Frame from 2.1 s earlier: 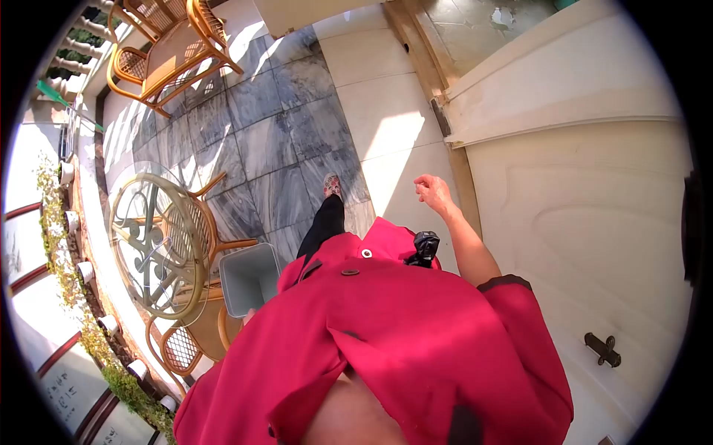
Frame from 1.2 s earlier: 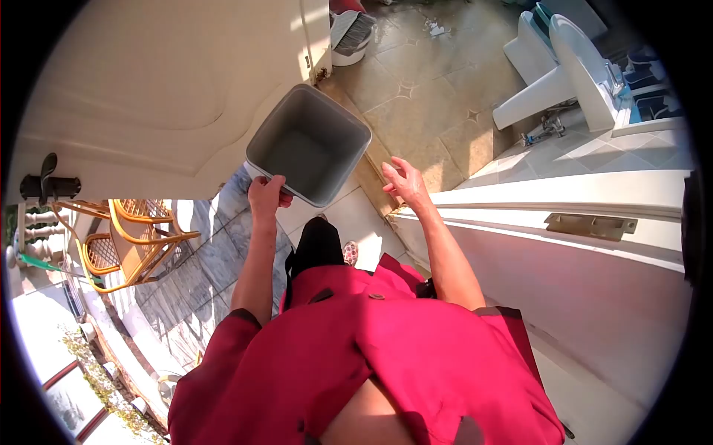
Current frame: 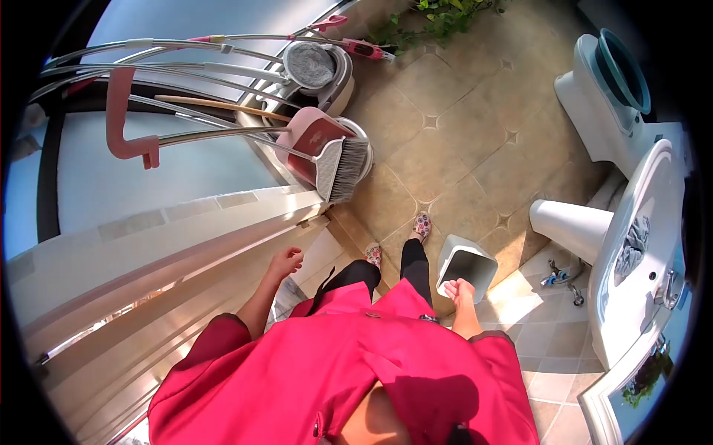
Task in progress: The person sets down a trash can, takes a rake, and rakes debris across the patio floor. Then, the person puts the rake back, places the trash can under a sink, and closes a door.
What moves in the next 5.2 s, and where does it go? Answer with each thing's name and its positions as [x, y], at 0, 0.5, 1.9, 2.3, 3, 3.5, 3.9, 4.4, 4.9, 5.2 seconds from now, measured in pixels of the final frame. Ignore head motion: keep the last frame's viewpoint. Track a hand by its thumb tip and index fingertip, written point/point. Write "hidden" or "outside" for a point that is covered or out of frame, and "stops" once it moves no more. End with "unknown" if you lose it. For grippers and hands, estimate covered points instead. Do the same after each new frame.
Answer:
metal-handled rake with gray triangular head: hidden hidden [172, 84] [172, 84] [79, 110] [98, 106] [169, 211] [282, 420] [257, 432] outside
pink long-handled dustpan: [309, 140] [309, 140] [226, 99] [216, 117] [184, 117] [176, 130] [224, 228] hidden hidden hidden
left hand: [301, 253]/[300, 251] [278, 187]/[262, 184] [187, 119]/[188, 121] [201, 133]/[202, 135] [192, 139]/[193, 140] [208, 141]/[203, 158] [384, 216]/[383, 226] [351, 319]/[336, 337] [321, 354]/[318, 357] [313, 385]/[309, 389]
right hand: [458, 281]/[456, 279] [461, 155]/[461, 151] [251, 63]/[252, 67] [184, 105]/[184, 102] [105, 125]/[106, 121] [44, 101]/[52, 102] [85, 130]/[103, 120] [222, 395]/[243, 385] [186, 417]/[192, 417] outside

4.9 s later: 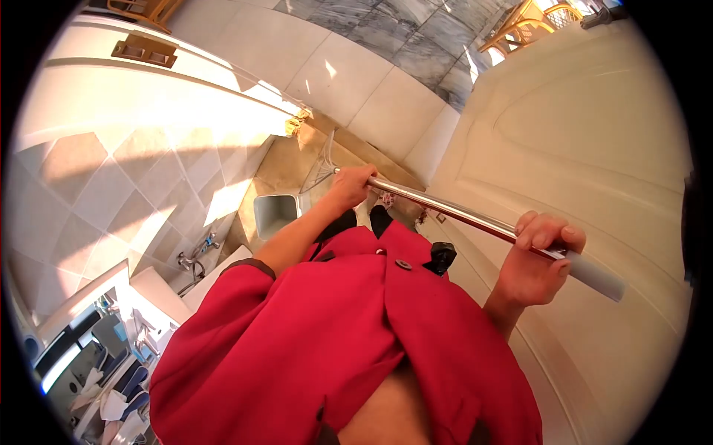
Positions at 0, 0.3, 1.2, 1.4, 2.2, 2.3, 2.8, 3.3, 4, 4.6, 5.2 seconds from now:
metal-handled rake with gray triangular head: [407, 194] [354, 31] outside outside hidden hidden hidden hidden hidden hidden hidden
left hand: [369, 183]/[372, 175] [367, 114]/[370, 103] outside outside outside unknown
right hand: [568, 269]/[568, 231] [628, 141]/[599, 92] outside outside unknown

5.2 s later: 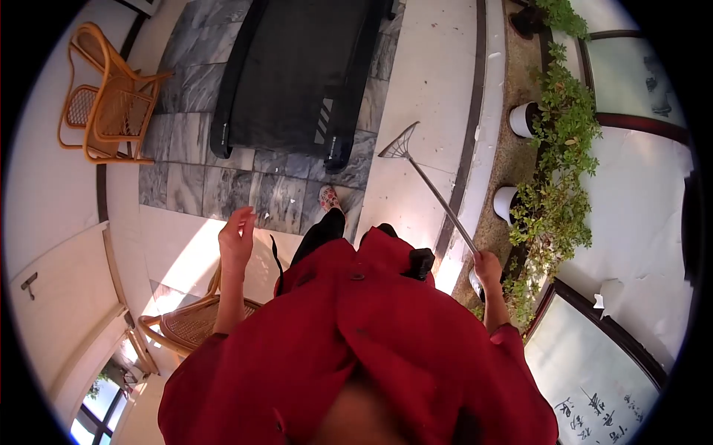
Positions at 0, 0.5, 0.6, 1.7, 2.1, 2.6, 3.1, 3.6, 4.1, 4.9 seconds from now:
metal-handled rake with gray triangular head: [439, 198] [462, 37] [460, 20] outside [459, 3] [435, 62] [408, 196] [442, 170] [397, 297] [427, 61]
left hand: [252, 218]/[249, 211] [278, 109]/[276, 106] [282, 110]/[280, 107] [312, 63]/[309, 63] [323, 45]/[320, 46] [285, 90]/[284, 89] [259, 128]/[260, 124] [283, 142]/[283, 139] [281, 176]/[280, 174] [227, 168]/[227, 166]
right hand: [476, 252]/[478, 257] [478, 82]/[478, 80] [473, 58]/[473, 56] [462, 2]/[460, 4] [456, 22]/[456, 24] [430, 101]/[431, 102] [418, 269]/[418, 267] [438, 237]/[437, 234] [378, 340]/[373, 338] [429, 96]/[425, 97]

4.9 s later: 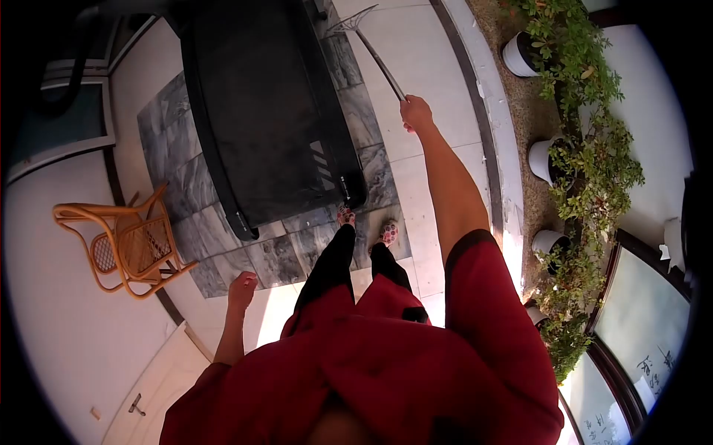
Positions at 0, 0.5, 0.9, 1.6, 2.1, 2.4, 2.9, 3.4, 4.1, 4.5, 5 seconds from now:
metal-handled rake with gray triangular head: [379, 62] [406, 223] [440, 308] [470, 304] [468, 348] [480, 299] [475, 316] [469, 345] [456, 355] [460, 388] [460, 344]
left hand: [254, 280]/[254, 278] [268, 261]/[268, 258] [300, 219]/[298, 216] [387, 279]/[386, 271] [411, 294]/[411, 287] [408, 298]/[407, 291] [397, 295]/[396, 289] [410, 290]/[410, 283] [433, 292]/[433, 287] [437, 269]/[437, 264] [471, 237]/[469, 233]
right hand: [406, 104]/[402, 104] [423, 300]/[429, 285] [423, 378]/[429, 370] [451, 355]/[450, 351] [442, 396]/[442, 393] [464, 346]/[460, 342] [448, 367]/[446, 361] [442, 384]/[440, 380] [439, 398]/[440, 395] [438, 414]/[439, 414] [421, 357]/[426, 356]

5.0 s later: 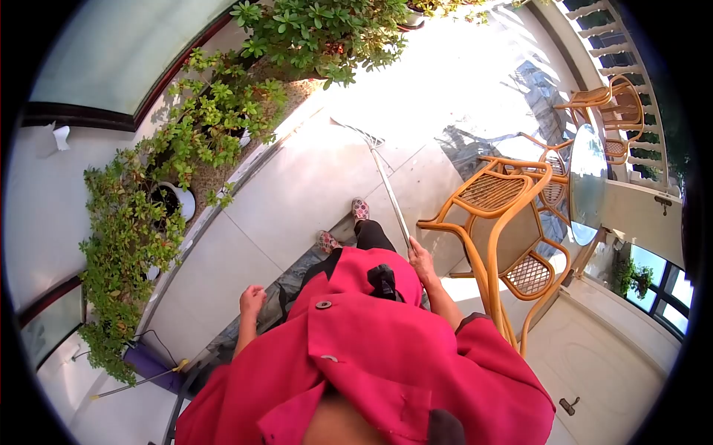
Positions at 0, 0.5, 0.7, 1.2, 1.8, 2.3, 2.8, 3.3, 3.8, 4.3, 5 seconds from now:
metal-handled rake with gray triangular head: [388, 186] [411, 144] [413, 142] [443, 98] [395, 217] [467, 161] [508, 117] [501, 149] [520, 141] [543, 90] [518, 55]
left hand: [262, 290]/[262, 288] [257, 216]/[256, 214] [283, 173]/[281, 172] [262, 167]/[262, 166] [287, 163]/[287, 161] [343, 138]/[342, 135] [384, 111]/[383, 110] [413, 79]/[410, 80] [484, 66]/[481, 67] [497, 62]/[494, 62] [480, 74]/[477, 76]
right hand: [411, 249]/[412, 235] [420, 207]/[423, 195] [424, 207]/[427, 196] [434, 137]/[435, 135] [373, 284]/[380, 276] [453, 211]/[458, 204] [503, 152]/[502, 148] [497, 191]/[500, 186] [524, 178]/[523, 177] [575, 133]/[575, 135] [544, 69]/[546, 71]

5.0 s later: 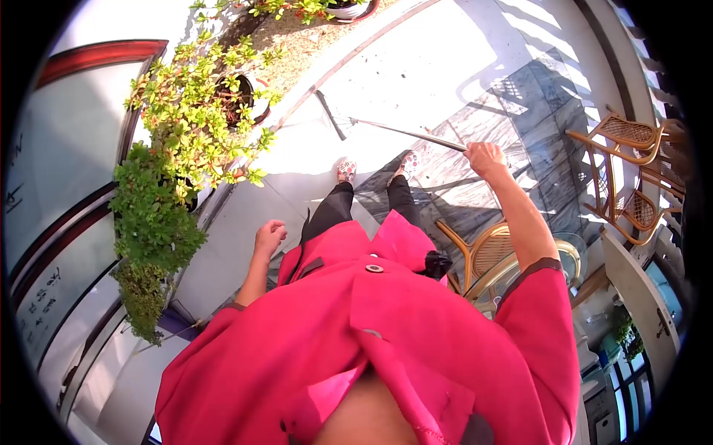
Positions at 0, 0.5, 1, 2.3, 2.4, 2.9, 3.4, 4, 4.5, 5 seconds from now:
metal-handled rake with gray triangular head: [407, 132] [529, 137] [462, 103] [484, 163] [512, 159] [520, 84] [542, 119] [546, 76] [586, 99] [573, 120]
left hand: [282, 227]/[283, 226] [340, 188]/[338, 184] [328, 197]/[328, 194] [337, 189]/[337, 186] [338, 189]/[338, 186] [363, 149]/[364, 145] [384, 81]/[383, 81] [419, 41]/[417, 41] [515, 39]/[511, 38] [498, 33]/[495, 34]
right hand: [465, 154]/[472, 155] [570, 199]/[571, 199] [521, 134]/[526, 138] [535, 213]/[539, 211] [556, 219]/[560, 216] [546, 144]/[546, 148] [556, 180]/[553, 188] [557, 127]/[553, 135] [577, 139]/[570, 144] [566, 170]/[557, 176]

